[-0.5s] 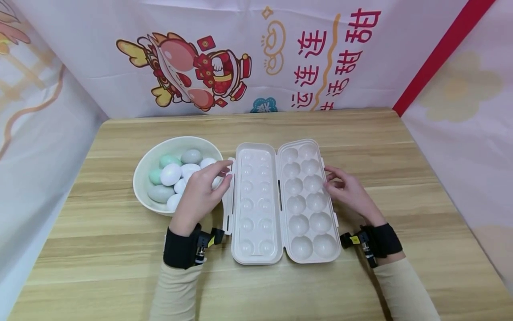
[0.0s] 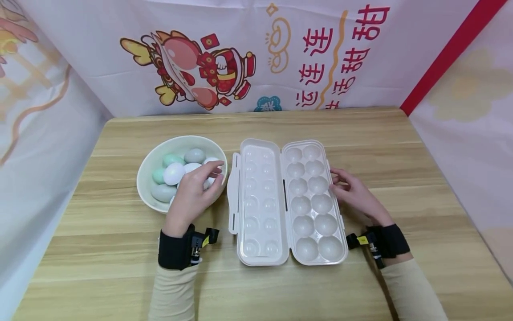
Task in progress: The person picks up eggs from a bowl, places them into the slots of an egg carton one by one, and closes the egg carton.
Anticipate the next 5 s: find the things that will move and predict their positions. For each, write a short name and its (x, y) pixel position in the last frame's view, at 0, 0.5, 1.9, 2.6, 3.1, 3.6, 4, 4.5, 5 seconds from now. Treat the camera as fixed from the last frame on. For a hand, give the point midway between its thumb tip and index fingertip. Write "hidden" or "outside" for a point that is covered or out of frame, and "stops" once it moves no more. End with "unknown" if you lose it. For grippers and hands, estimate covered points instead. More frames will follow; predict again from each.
white plastic egg carton: (287, 202) (287, 204) (280, 201) (278, 202) stops
left hand: (220, 170) (211, 169) (209, 169) (209, 169) (209, 170) (190, 166) (201, 178) (198, 180) (201, 183)
right hand: (325, 178) (323, 181) (314, 183) stops

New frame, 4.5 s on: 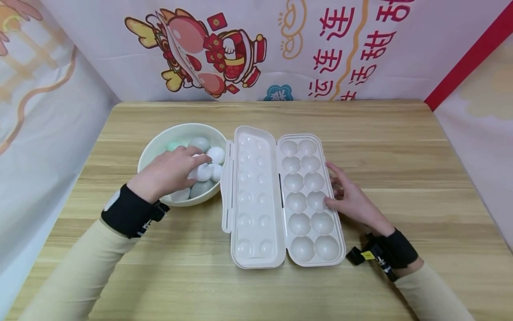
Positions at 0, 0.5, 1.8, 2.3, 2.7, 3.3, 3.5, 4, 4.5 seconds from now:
white egg: (203, 172) (205, 174) (211, 134) (243, 119) (273, 120) (302, 126) (312, 131) (317, 140) (316, 144)
left hand: (201, 172) (204, 176) (212, 138) (243, 124) (274, 123) (303, 130) (313, 134) (316, 143) (316, 146)

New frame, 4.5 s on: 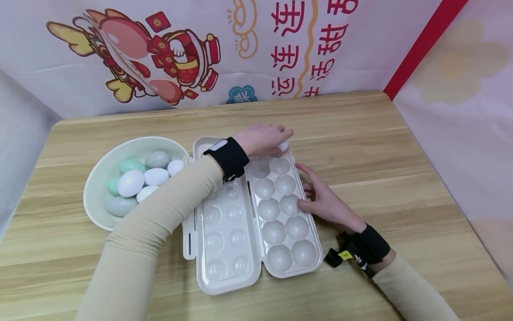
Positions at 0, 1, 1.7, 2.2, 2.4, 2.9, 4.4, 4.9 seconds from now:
left hand: (282, 147) (277, 149) (276, 149) (269, 140) (267, 138) (244, 140) (149, 163) (144, 176)

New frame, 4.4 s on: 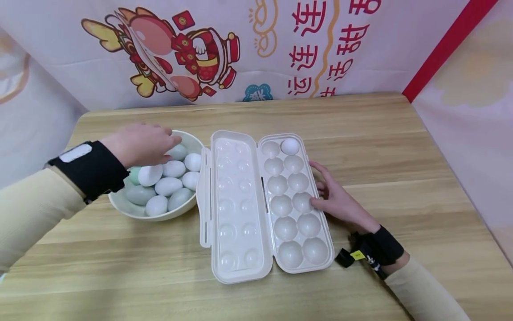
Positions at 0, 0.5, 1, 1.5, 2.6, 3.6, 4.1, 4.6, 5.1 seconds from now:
white egg: (150, 173) (148, 176) (147, 177) hidden (224, 126) (256, 143) (269, 150) stops
left hand: (170, 155) (164, 168) (158, 174) (162, 160) (230, 124) (274, 140) (274, 146) (281, 149) (274, 151)

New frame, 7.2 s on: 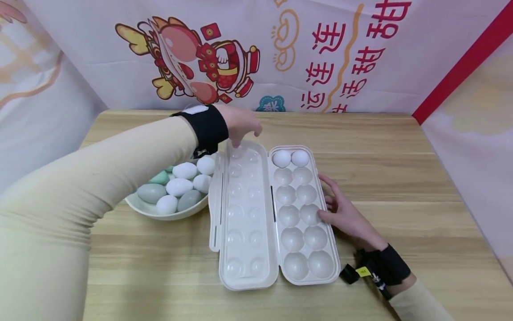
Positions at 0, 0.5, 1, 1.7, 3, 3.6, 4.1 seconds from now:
white egg: (206, 165) (206, 165) (206, 165) (207, 165) (207, 163) (204, 143) (226, 127)
left hand: (243, 144) (210, 138) (190, 151) (201, 165) (204, 166) (197, 149) (221, 134)

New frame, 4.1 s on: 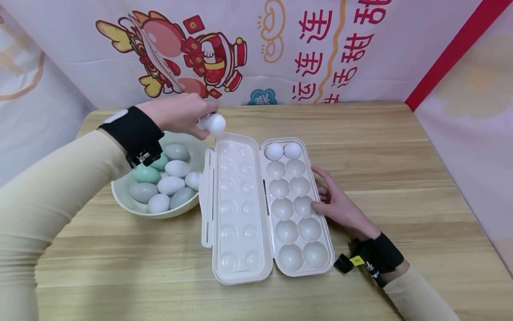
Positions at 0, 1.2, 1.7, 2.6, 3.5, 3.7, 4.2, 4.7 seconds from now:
white egg: (213, 123) (282, 152) (296, 165) stops
left hand: (208, 130) (275, 153) (290, 164) (292, 163) (259, 144) (245, 135) (200, 137) (189, 177)

